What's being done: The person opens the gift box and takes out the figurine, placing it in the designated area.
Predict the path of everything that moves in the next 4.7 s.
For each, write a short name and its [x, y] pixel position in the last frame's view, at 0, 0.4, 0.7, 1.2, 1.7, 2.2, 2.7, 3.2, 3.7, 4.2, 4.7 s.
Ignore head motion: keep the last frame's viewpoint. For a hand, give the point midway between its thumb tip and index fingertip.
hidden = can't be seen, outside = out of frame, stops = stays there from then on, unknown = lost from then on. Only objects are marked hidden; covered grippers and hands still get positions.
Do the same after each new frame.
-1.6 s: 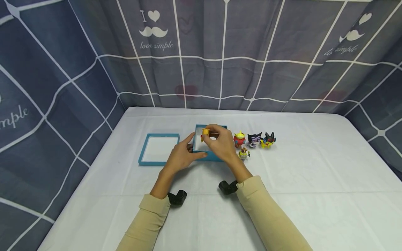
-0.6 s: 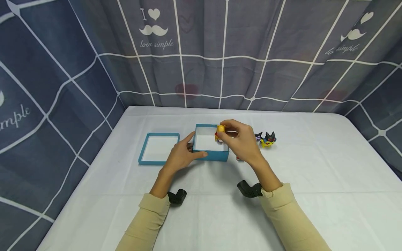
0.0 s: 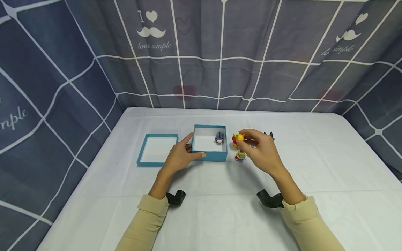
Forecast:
yellow bear figurine with red shirt: [239, 140] [252, 143] [257, 147] [255, 151] stops
right hand: [237, 139] [252, 142] [257, 146] [255, 150] [255, 151] [255, 151] [255, 151] [256, 148] [246, 150] [222, 149] [205, 133]

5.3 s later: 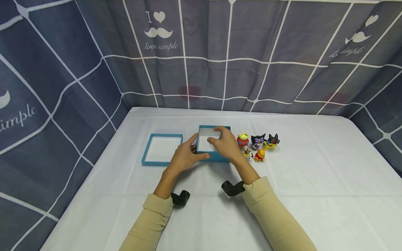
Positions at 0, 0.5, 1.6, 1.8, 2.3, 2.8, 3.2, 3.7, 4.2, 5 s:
small blue-gray figurine: [220, 139] [217, 140] [211, 144] [210, 143] [210, 142] stops
right hand: [209, 134] [209, 135] [207, 143] [206, 144] [206, 142] [206, 139] stops

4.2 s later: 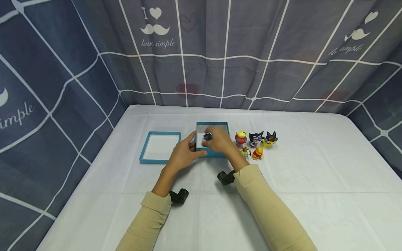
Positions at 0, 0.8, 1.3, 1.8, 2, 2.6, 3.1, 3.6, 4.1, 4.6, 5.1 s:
small blue-gray figurine: [207, 137] [207, 138] [209, 136] [208, 134] [209, 134] [220, 133] [240, 139] [263, 146] [268, 150] [270, 153] hidden
right hand: [202, 138] [203, 137] [202, 134] [204, 133] [205, 132] [217, 131] [239, 138] [262, 144] [269, 148] [270, 151] unknown

